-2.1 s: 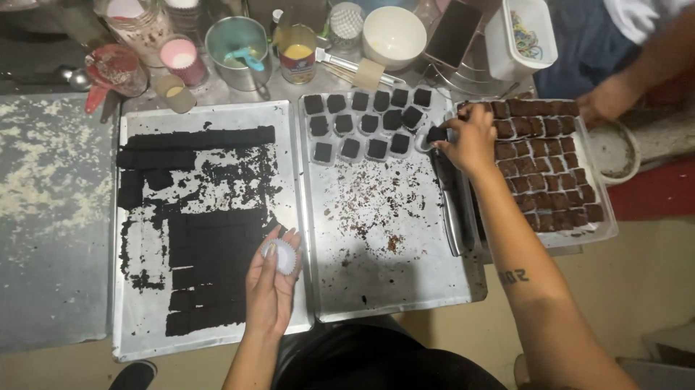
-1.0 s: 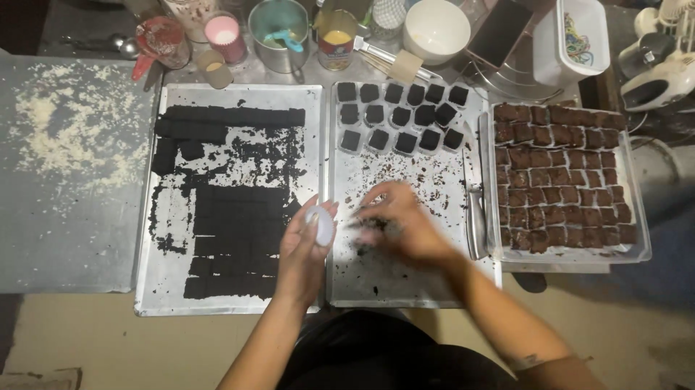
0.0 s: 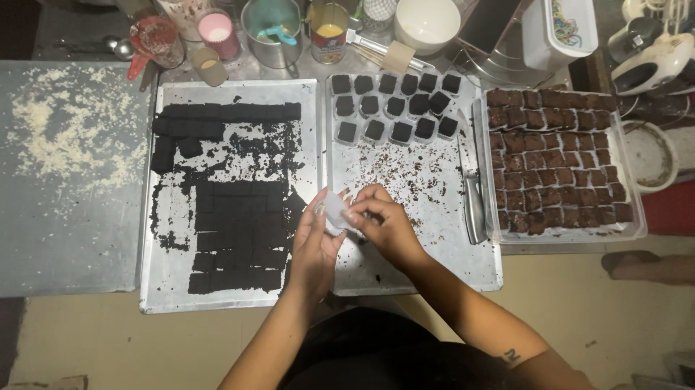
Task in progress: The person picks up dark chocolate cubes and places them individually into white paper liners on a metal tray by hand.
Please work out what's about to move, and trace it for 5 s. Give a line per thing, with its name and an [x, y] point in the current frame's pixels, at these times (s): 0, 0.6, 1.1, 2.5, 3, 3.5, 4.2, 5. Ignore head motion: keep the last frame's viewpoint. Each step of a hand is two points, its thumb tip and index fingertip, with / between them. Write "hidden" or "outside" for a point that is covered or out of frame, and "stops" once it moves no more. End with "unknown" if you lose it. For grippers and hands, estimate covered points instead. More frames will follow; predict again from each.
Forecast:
stack of white paper liners: [331, 218] [272, 243] [264, 245] [184, 296] [253, 243] [274, 239] [305, 220] [320, 214]
white paper liner: [338, 210] [348, 159] [342, 162] [351, 165] stops
dark chocolate cube: [189, 147] [189, 147] [189, 147] [190, 158] [334, 148] [355, 161] stops
left hand: [320, 207]/[327, 190] [259, 238]/[263, 220] [249, 239]/[256, 221] [163, 299]/[175, 273] [239, 240]/[250, 218] [262, 235]/[270, 214] [301, 215]/[304, 198] [312, 211]/[315, 189]
right hand: [348, 218]/[346, 220] [352, 174]/[352, 170] [352, 176]/[351, 171] [199, 168]/[184, 148] [337, 161]/[337, 142] [356, 173]/[356, 153] [320, 249]/[315, 232] [328, 231]/[331, 230]

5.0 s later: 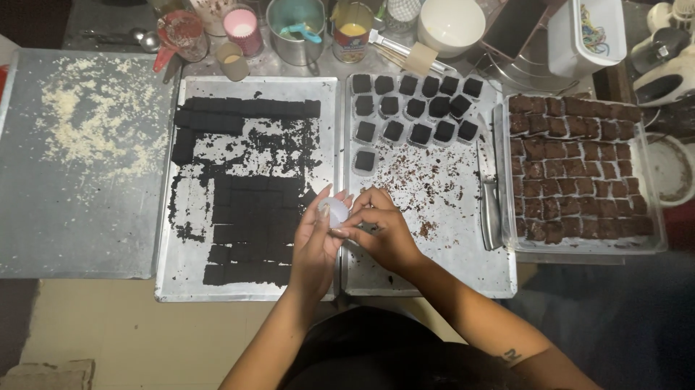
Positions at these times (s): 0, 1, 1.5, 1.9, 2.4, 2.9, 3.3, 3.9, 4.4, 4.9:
stack of white paper liners: [332, 213] [315, 223] [310, 224] [309, 223] [294, 230] [215, 283] [197, 283] [242, 243] [315, 221] [317, 227]
white paper liner: [338, 212] [391, 156] [392, 160] [392, 161] [395, 163] stops
dark chocolate cube: [181, 155] [181, 155] [181, 155] [181, 155] [181, 155] [181, 155] [183, 164] [254, 137] [408, 153] [406, 157]
left hand: [324, 210]/[328, 187] [303, 216]/[308, 201] [298, 215]/[303, 199] [296, 216]/[302, 200] [281, 222]/[288, 205] [196, 284]/[206, 261] [180, 284]/[190, 261] [226, 238]/[238, 219] [305, 215]/[314, 198] [306, 221]/[312, 202]
right hand: [340, 231]/[343, 230] [403, 175]/[399, 170] [401, 175]/[397, 172] [405, 173]/[397, 161] [355, 162]/[348, 147] [199, 157]/[174, 151] [191, 159]/[174, 158] [259, 153]/[254, 131] [408, 167]/[418, 152] [402, 169]/[409, 154]

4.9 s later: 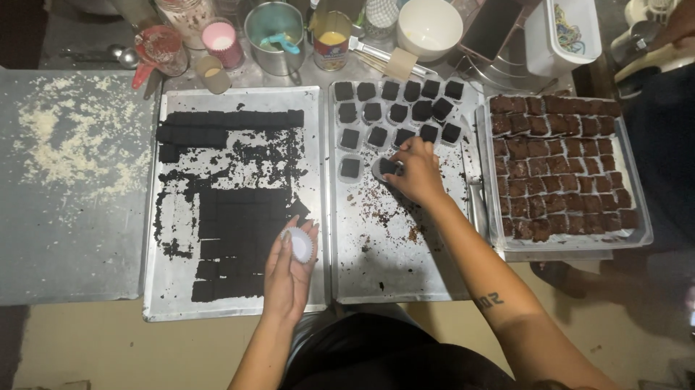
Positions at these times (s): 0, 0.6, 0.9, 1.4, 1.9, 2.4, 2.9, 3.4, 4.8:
stack of white paper liners: [300, 244] [302, 243] [310, 239] [325, 232] [329, 230] [329, 231] [331, 234] [319, 238] [253, 267]
white paper liner: hidden hidden hidden hidden hidden [334, 226] [385, 201] [403, 161] [406, 166]
left hand: [288, 239]/[294, 219] [291, 239]/[297, 219] [297, 233]/[305, 215] [314, 225]/[319, 205] [321, 234]/[322, 210] [321, 231]/[324, 211] [320, 227]/[326, 209] [307, 231]/[313, 214] [240, 267]/[245, 245]
right hand: [387, 178]/[392, 163] [383, 174]/[380, 150] [387, 172]/[387, 155] [331, 255]/[333, 240] [329, 251]/[335, 249] [337, 247]/[339, 246] [394, 200]/[390, 199] [408, 177]/[407, 175] [297, 136]/[292, 111]

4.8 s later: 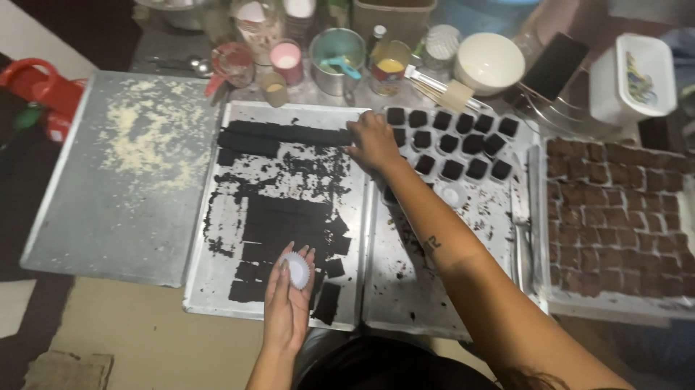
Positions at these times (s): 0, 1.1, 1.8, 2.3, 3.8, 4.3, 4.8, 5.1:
stack of white paper liners: [296, 270] [359, 247] [355, 248] [352, 249] [389, 243] [401, 240] [399, 240] [386, 247]
white paper liner: [450, 196] [450, 196] [455, 190] [454, 187] stops
dark chocolate cube: [350, 138] [470, 185] [463, 188] [459, 186] stops
white paper liner: hidden hidden hidden hidden hidden hidden [409, 234] [485, 210]
left hand: [286, 268]/[292, 247] [351, 243]/[360, 224] [348, 243]/[356, 224] [345, 244]/[352, 225] [383, 239]/[385, 223] [392, 236]/[399, 218] [387, 233]/[394, 218] [375, 238]/[384, 224]
right hand: [350, 150]/[349, 126] [458, 194]/[468, 179] [458, 200]/[456, 177] [463, 199]/[458, 178] [393, 273]/[395, 254] [403, 260]/[407, 260] [425, 250]/[420, 249] [488, 210]/[490, 206]

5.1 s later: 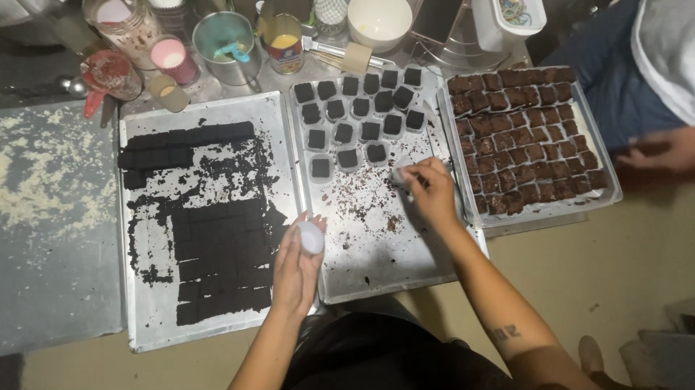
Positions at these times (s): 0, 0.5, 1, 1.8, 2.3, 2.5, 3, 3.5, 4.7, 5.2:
stack of white paper liners: [311, 237] [289, 246] [283, 249] [212, 302] [228, 283] [258, 257] [290, 242] [293, 238] [316, 224] [319, 221]
white paper liner: [402, 174] [401, 151] [397, 153] [398, 158] [398, 158] [398, 158] [398, 158] [400, 153] stops
dark chocolate cube: [245, 130] [245, 130] [245, 130] [239, 141] [282, 128] [355, 137] [398, 146] stops
left hand: [296, 232]/[305, 215] [273, 242]/[281, 223] [266, 246]/[274, 226] [193, 306]/[202, 280] [213, 285]/[220, 262] [243, 256]/[255, 233] [277, 239]/[286, 218] [279, 236]/[288, 215] [305, 219]/[313, 203] [304, 217]/[313, 197]
right hand: [404, 174]/[405, 170] [405, 164]/[402, 161] [396, 168]/[403, 146] [249, 151]/[246, 134] [292, 141]/[292, 120] [360, 152]/[364, 133] [404, 158]/[409, 141] [406, 164]/[408, 143] [323, 246]/[324, 232] [323, 243]/[333, 241]

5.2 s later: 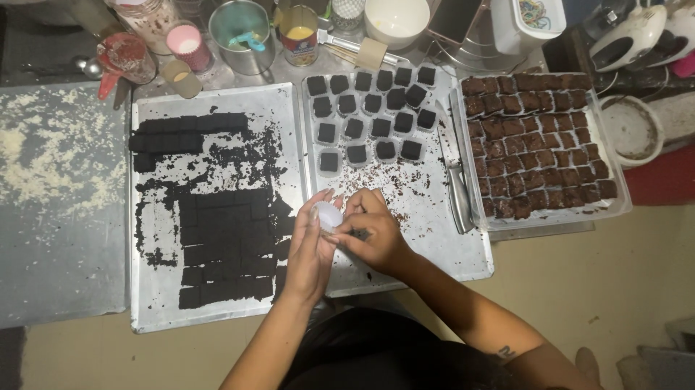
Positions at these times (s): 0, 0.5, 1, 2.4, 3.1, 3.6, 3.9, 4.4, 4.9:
stack of white paper liners: [327, 217] [328, 221] [322, 228] [301, 233] [292, 238] stops
white paper liner: hidden [333, 217] [420, 179] hidden hidden hidden hidden [431, 151] [432, 153]
left hand: [313, 212]/[322, 193] [316, 218]/[323, 201] [309, 220]/[320, 206] [286, 226]/[298, 211] [275, 232]/[286, 216] stops
right hand: [330, 239]/[339, 238] [339, 235]/[338, 232] [419, 183]/[420, 182] [395, 171]/[399, 162] [396, 169]/[404, 161] [403, 167]/[407, 165] [407, 167]/[412, 162] [418, 166]/[427, 156] [431, 166]/[438, 158]

